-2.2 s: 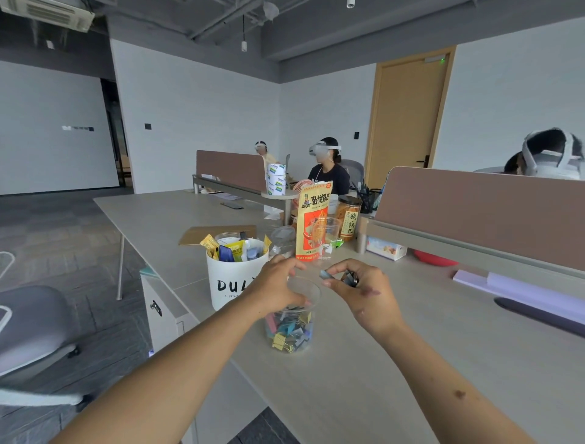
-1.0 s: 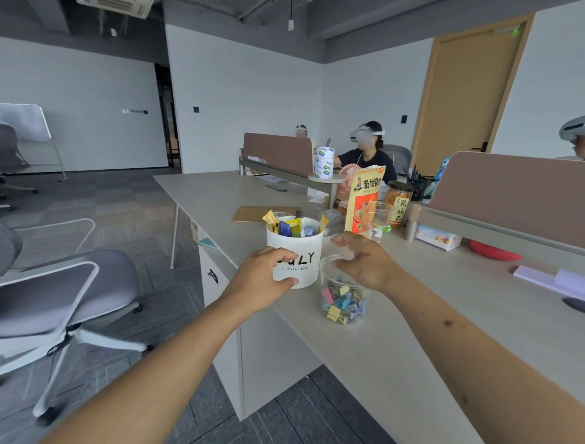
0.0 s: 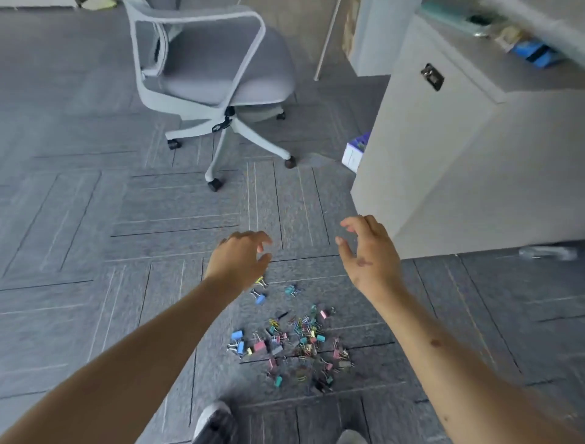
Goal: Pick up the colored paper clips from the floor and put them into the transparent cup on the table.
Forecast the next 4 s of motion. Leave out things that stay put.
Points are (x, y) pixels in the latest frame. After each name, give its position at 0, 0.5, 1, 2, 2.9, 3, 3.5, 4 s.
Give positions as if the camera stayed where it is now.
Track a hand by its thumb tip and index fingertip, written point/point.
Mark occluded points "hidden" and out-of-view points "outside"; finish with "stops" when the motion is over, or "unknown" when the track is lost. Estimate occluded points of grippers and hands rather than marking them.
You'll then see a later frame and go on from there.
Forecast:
large yellow binder clip: (261, 281) (261, 281) (261, 281) (258, 279) (265, 301) (264, 303) hidden hidden
large teal binder clip: (291, 290) (291, 290) (291, 290) (290, 293) (308, 294) (308, 293) stops
left hand: (267, 251)/(272, 240) (253, 297)/(258, 279) (254, 302)/(262, 286) (262, 285)/(255, 267) (268, 300)/(268, 299) (268, 303)/(269, 296) (270, 306)/(274, 297) (278, 317)/(272, 309)
right hand: (340, 238)/(345, 227) (298, 285)/(299, 281) (284, 292)/(294, 279) (286, 296)/(291, 289) (305, 297)/(300, 288) (304, 297)/(299, 288) (297, 292)/(299, 286) (297, 293)/(298, 293)

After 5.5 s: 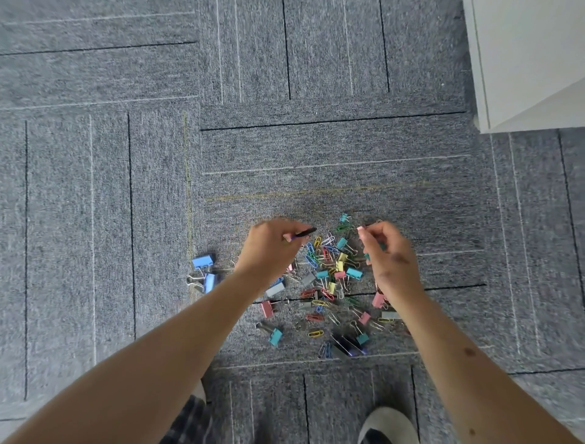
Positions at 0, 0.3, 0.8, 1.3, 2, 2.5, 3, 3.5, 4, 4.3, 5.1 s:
large teal binder clip: hidden (370, 225) (367, 220) outside hidden hidden hidden hidden hidden hidden hidden
slim black and blue clip: (304, 233) (305, 240) (302, 236) (414, 22) hidden hidden hidden hidden hidden hidden hidden
small teal binder clip: (345, 218) (345, 217) (345, 216) (557, 70) hidden hidden hidden hidden hidden hidden hidden
left hand: (302, 235)/(309, 224) (306, 242)/(313, 232) (304, 240)/(309, 230) (393, 55)/(421, 23) unknown
right hand: (360, 231)/(359, 239) (347, 215)/(351, 213) (345, 216)/(350, 221) (540, 75)/(532, 100) unknown

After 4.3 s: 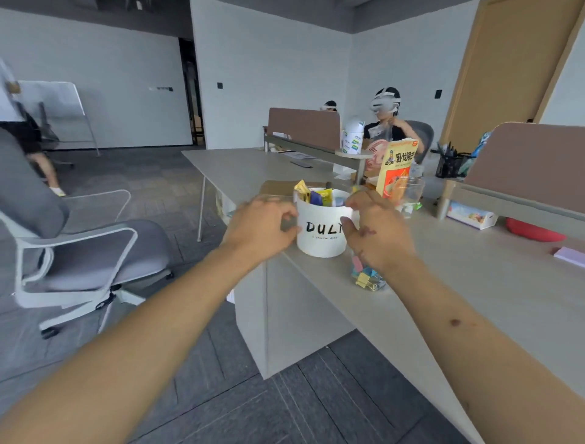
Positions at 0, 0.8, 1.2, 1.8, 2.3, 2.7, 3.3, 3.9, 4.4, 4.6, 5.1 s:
left hand: (301, 224)/(299, 210) (147, 401)/(149, 383) outside outside outside outside outside outside outside outside outside
right hand: (347, 216)/(349, 202) (198, 375)/(204, 362) outside/(183, 440) outside outside outside outside outside outside outside outside

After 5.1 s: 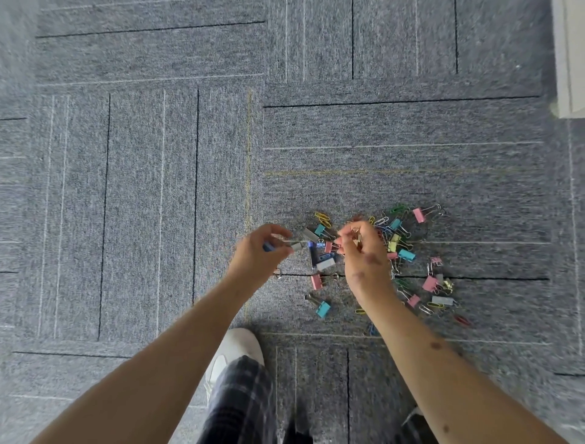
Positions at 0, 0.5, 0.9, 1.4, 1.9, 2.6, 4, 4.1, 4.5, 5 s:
pair of blue binder clips: (269, 246) (290, 243) (300, 245) (309, 246) (278, 248) (280, 247) (277, 236) (296, 229) hidden hidden
small pink binder clip: (328, 246) (329, 247) (331, 247) (332, 248) (332, 248) (339, 239) hidden hidden hidden hidden
grey binder clip: (311, 235) (311, 235) (311, 235) (311, 235) (311, 235) (311, 235) (358, 234) (385, 230) hidden hidden
left hand: (291, 249)/(291, 239) (311, 249)/(308, 244) (314, 249)/(315, 233) (318, 246)/(320, 243) (301, 247)/(297, 247) (303, 245)/(300, 244) (307, 233)/(306, 232) (330, 229)/(327, 226) unknown
right hand: (345, 231)/(340, 232) (328, 244)/(332, 235) (330, 249)/(334, 245) (335, 249)/(344, 239) (327, 249)/(337, 240) (331, 240)/(342, 230) (352, 235)/(361, 227) (382, 233)/(394, 222) unknown

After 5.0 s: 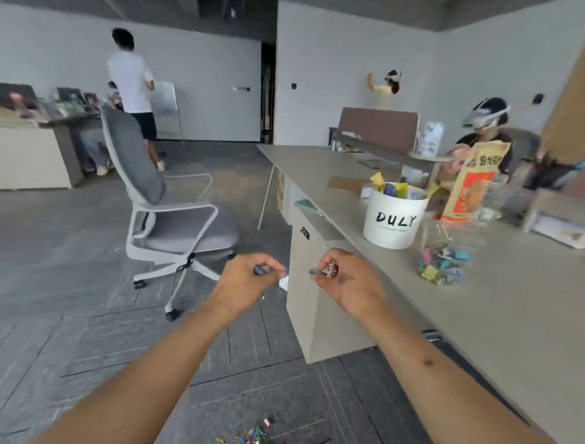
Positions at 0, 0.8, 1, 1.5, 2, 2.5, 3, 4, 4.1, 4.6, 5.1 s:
pair of blue binder clips: (261, 269) (454, 209) (462, 211) hidden hidden hidden hidden hidden hidden hidden hidden
grey binder clip: (315, 271) (513, 249) (518, 245) (509, 243) (493, 220) hidden hidden hidden hidden hidden hidden
left hand: (284, 273)/(284, 273) (475, 219)/(476, 219) (475, 221)/(479, 222) (479, 243)/(481, 238) (443, 220)/(449, 201) (403, 232)/(407, 221) (386, 224)/(386, 209) (246, 319)/(246, 313) (243, 333)/(243, 327) (224, 405)/(228, 396) (217, 438)/(221, 425)
right hand: (311, 273)/(321, 272) (508, 252)/(521, 251) (514, 247)/(527, 246) (504, 245)/(517, 244) (488, 223)/(500, 223) (451, 233)/(448, 229) (446, 222)/(443, 211) (280, 309)/(284, 297) (275, 326)/(279, 316) (270, 398)/(271, 390) (271, 424)/(266, 410)

